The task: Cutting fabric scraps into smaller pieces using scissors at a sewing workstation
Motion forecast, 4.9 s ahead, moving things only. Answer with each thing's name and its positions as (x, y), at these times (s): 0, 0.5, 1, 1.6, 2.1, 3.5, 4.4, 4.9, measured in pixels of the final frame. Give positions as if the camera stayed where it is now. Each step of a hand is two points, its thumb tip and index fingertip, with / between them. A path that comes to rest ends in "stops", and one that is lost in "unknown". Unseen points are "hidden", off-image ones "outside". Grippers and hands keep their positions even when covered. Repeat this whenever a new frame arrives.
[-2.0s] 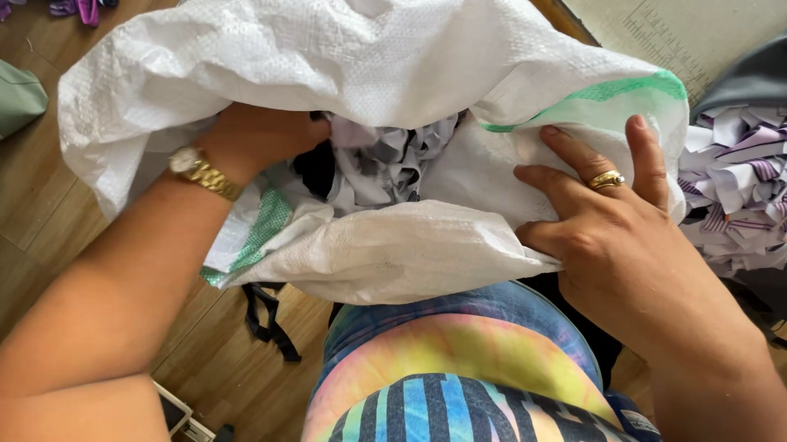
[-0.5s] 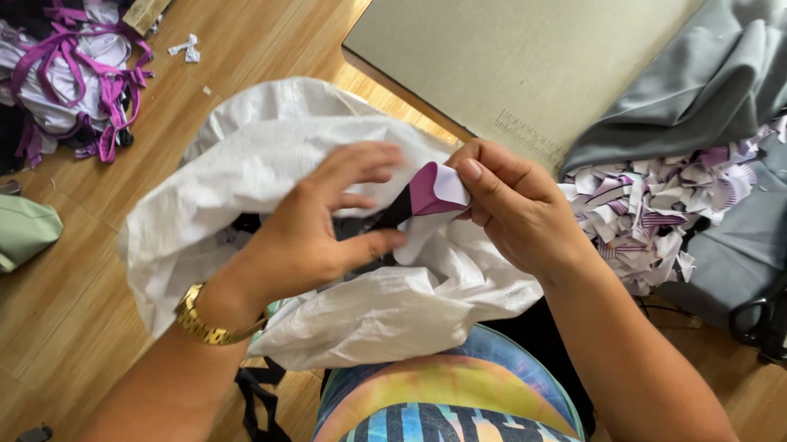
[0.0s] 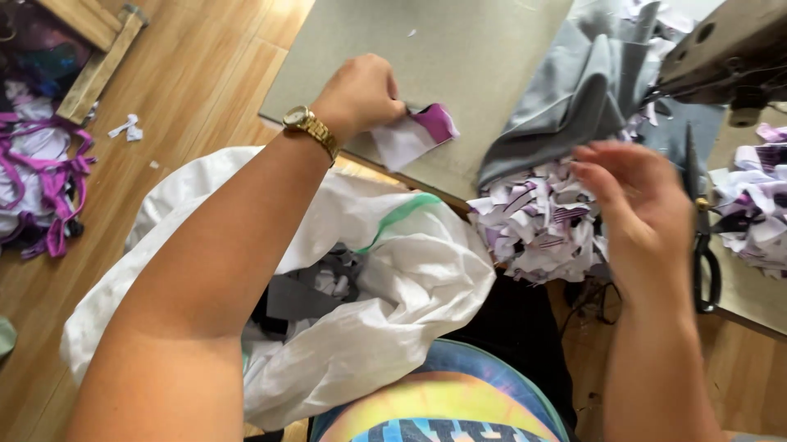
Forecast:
white, purple and black fabric scrap: (414, 133) (416, 118) (394, 116) (399, 111) (397, 113) (394, 120) stops
large black scissors: (700, 221) (690, 223) (645, 284) (493, 216) (485, 208) (461, 179) (463, 151) (475, 213)
left hand: (396, 108)/(391, 112) (394, 113)/(403, 90) (380, 126)/(359, 86) (393, 130)/(362, 81) (393, 131)/(369, 79) (402, 151)/(373, 89) (396, 154)/(376, 91) (402, 158)/(362, 93)
right hand: (586, 171)/(595, 149) (663, 284)/(692, 272) (684, 363)/(651, 343) (523, 263)/(519, 279) (500, 252)/(515, 265) (466, 219)/(490, 232) (459, 180)/(489, 197) (494, 254)/(508, 275)

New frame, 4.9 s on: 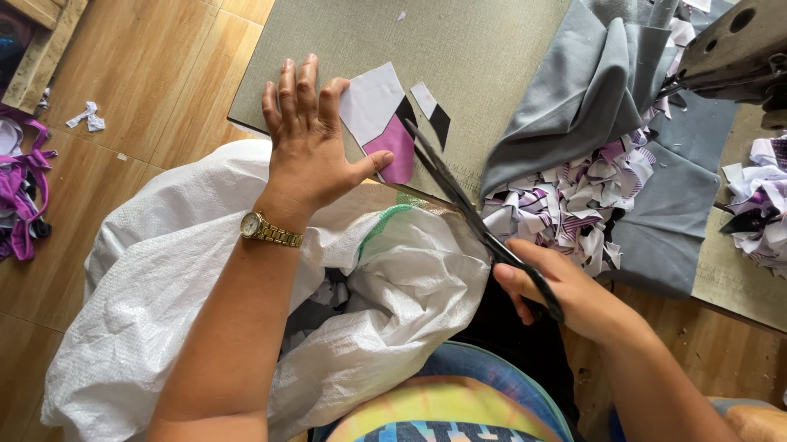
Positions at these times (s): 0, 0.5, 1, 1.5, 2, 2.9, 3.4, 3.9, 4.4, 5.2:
white, purple and black fabric scrap: (379, 123) (378, 124) (376, 130) (376, 125) (378, 127) (379, 128) (377, 132) (368, 137) (373, 127) (379, 127)
large black scissors: (477, 227) (460, 209) (436, 184) (430, 167) (493, 230) (445, 209) (431, 200) (411, 178) (483, 221) (454, 231)
left hand: (393, 159)/(345, 86) (393, 161)/(346, 87) (388, 164)/(347, 88) (391, 165)/(348, 88) (384, 161)/(340, 96) (382, 162)/(349, 93) (385, 166)/(346, 93) (379, 165)/(339, 92) (387, 149)/(334, 78) (392, 156)/(314, 54)
right hand: (497, 270)/(511, 289) (463, 251)/(490, 262) (433, 211)/(466, 228) (421, 194)/(460, 209) (512, 280)/(522, 299) (450, 253)/(477, 265) (429, 240)/(460, 252) (405, 211)/(450, 226) (496, 270)/(501, 291) (464, 283)/(488, 291)

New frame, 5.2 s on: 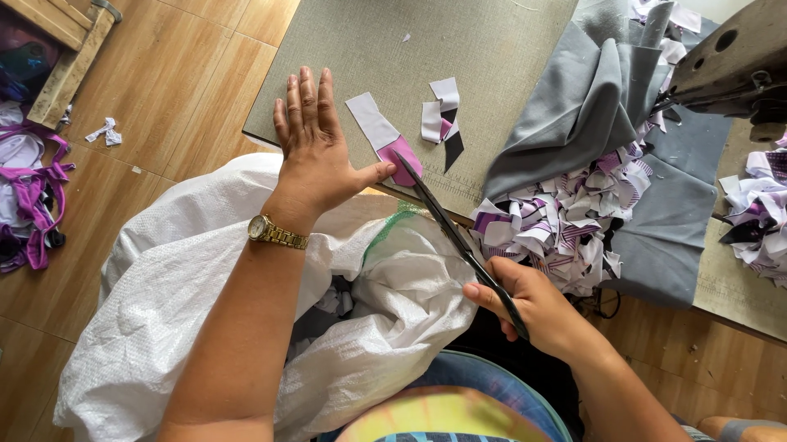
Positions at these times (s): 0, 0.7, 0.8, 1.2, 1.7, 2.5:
white, purple and black fabric scrap: (385, 140) (385, 142) (384, 142) (385, 142) (382, 144) (422, 148)
large black scissors: (457, 239) (440, 218) (443, 220) (431, 203) (420, 192) (528, 200)
left hand: (398, 168)/(325, 72) (395, 165)/(324, 72) (397, 168)/(325, 72) (397, 168)/(325, 72) (393, 171)/(324, 75) (420, 165)/(423, 86)
right hand: (467, 290)/(491, 299) (442, 263)/(477, 271) (447, 265)/(471, 273) (431, 240)/(466, 254) (419, 222)/(456, 240) (546, 238)/(544, 266)

